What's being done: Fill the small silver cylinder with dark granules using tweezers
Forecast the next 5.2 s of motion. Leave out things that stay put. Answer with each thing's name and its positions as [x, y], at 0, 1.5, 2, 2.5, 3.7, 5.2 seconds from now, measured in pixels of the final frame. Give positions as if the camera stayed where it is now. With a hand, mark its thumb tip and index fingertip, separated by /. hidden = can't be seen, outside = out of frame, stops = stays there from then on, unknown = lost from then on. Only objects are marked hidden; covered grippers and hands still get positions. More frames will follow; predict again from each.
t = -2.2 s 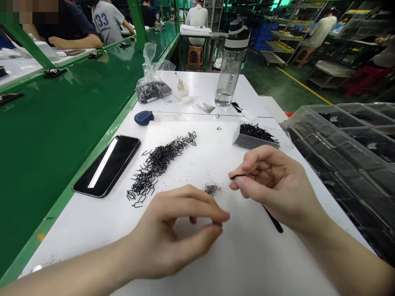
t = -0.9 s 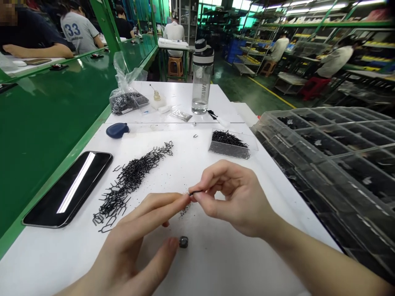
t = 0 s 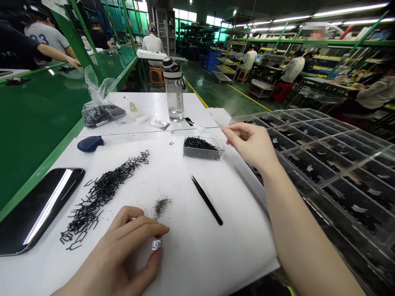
clear plastic bag of black clips: [102, 105] [102, 105] [98, 109] [42, 20] [177, 142] [194, 154]
clear rectangular plastic tray: [203, 148] [203, 148] [203, 148] [203, 148] [254, 118] [212, 119]
left hand: [156, 244]/[169, 234] [73, 77]/[64, 80] [95, 85]/[85, 84] outside [173, 83]/[173, 101] [187, 103]/[190, 116]

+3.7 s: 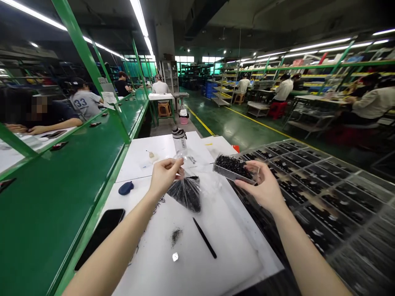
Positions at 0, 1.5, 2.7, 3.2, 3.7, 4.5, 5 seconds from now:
clear plastic bag of black clips: [186, 187] [199, 194] stops
clear rectangular plastic tray: [235, 169] [207, 172] [205, 171] [203, 170] stops
left hand: [183, 159]/[183, 165] [191, 167]/[194, 170] [190, 168]/[193, 170] stops
right hand: [238, 178]/[245, 164] [207, 176]/[204, 161] [213, 174]/[197, 161] [211, 172]/[194, 161] [213, 170]/[194, 161] [213, 166]/[195, 160] [211, 165]/[192, 162]

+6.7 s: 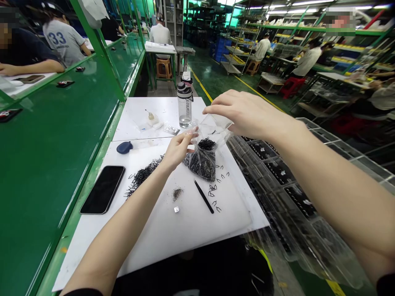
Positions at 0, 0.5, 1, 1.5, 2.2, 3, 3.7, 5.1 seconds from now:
clear plastic bag of black clips: [201, 158] [201, 158] [200, 158] [200, 160] [200, 162] [204, 167] [203, 161] [209, 143]
clear rectangular plastic tray: [219, 126] [224, 124] [212, 130] [239, 134] [137, 109] [165, 128] [232, 125] [243, 201]
left hand: [194, 130]/[197, 131] [193, 131]/[197, 132] [189, 131]/[194, 131] [189, 132]/[192, 133] [196, 139]/[199, 140] [204, 147]/[206, 148] [201, 134]/[202, 136] [193, 106]/[191, 118]
right hand: [231, 119]/[205, 114] [236, 120]/[217, 119] [228, 138]/[212, 141] [240, 151]/[264, 116] [154, 126]/[154, 99] [173, 135]/[175, 129] [232, 139]/[244, 122] [228, 113]/[227, 112]

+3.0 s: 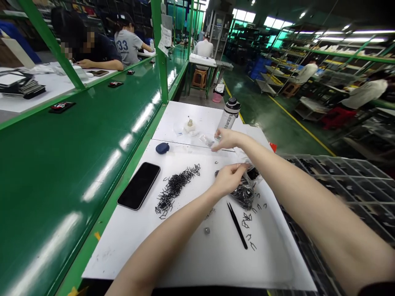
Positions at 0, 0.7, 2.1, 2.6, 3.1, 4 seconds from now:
clear plastic bag of black clips: [243, 188] [248, 182] [263, 166] [245, 166] [245, 167] [249, 171]
clear rectangular plastic tray: [207, 136] [300, 154] [290, 243] stops
few black U-shaped clips: hidden hidden [269, 194] [269, 194] [269, 194] [265, 205]
left hand: [250, 167]/[248, 168] [255, 154]/[251, 155] [264, 125]/[250, 135] [243, 127]/[236, 133] [230, 138]/[228, 142] [242, 145]/[239, 151]
right hand: [213, 144]/[215, 139] [294, 169]/[311, 152] [294, 138]/[290, 136] [269, 148]/[264, 146] [257, 203]/[249, 189] [251, 207]/[252, 205]

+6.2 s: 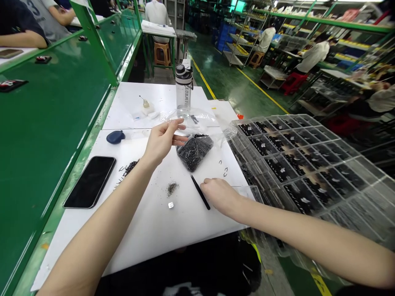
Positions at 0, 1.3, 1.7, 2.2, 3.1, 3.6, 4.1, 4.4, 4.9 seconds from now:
small bunch of black U-shaped clips: [204, 187] [199, 134] hidden hidden hidden hidden hidden hidden hidden
few black U-shaped clips: [223, 166] [223, 166] [223, 166] [227, 168] [224, 168] [196, 125] hidden hidden hidden
small black U-shaped clip: [225, 174] [225, 174] [225, 174] [225, 174] [225, 174] [225, 174] [225, 174] [232, 178] hidden
left hand: [179, 119]/[185, 122] [187, 115]/[193, 119] [186, 115]/[190, 118] [192, 123]/[194, 127] [190, 125]/[193, 130] [186, 122]/[191, 126] [180, 124]/[187, 125] [181, 124]/[188, 127] [182, 126]/[190, 128]
right hand: [201, 199]/[203, 194] [197, 133]/[199, 133] [216, 135]/[213, 135] [222, 173]/[219, 165] [219, 168]/[221, 168] [199, 130]/[196, 127] [231, 164]/[234, 163] [225, 177]/[229, 176] [217, 208]/[219, 211]

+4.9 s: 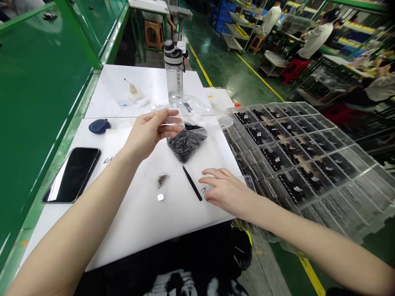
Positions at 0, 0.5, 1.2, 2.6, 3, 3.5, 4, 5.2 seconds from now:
clear plastic bag of black clips: [187, 136] [188, 138] [187, 138] [91, 72] [99, 83] [97, 91] stops
clear rectangular plastic tray: [233, 179] [233, 179] [233, 179] [232, 184] [214, 161] stops
pair of black U-shaped clips: [204, 192] [202, 200] [191, 125] hidden hidden hidden hidden hidden
left hand: [168, 112]/[178, 115] [171, 112]/[181, 117] [176, 105]/[181, 112] [54, 17]/[53, 24] [57, 42]/[58, 47] [51, 72]/[64, 82] [7, 144]/[38, 153] [138, 199]/[146, 195]
right hand: [208, 201]/[210, 203] [206, 205]/[208, 206] [191, 123]/[192, 122] [232, 190]/[232, 171] [214, 168]/[215, 151] [174, 129]/[175, 127] [161, 128]/[166, 129] [171, 236]/[168, 235]

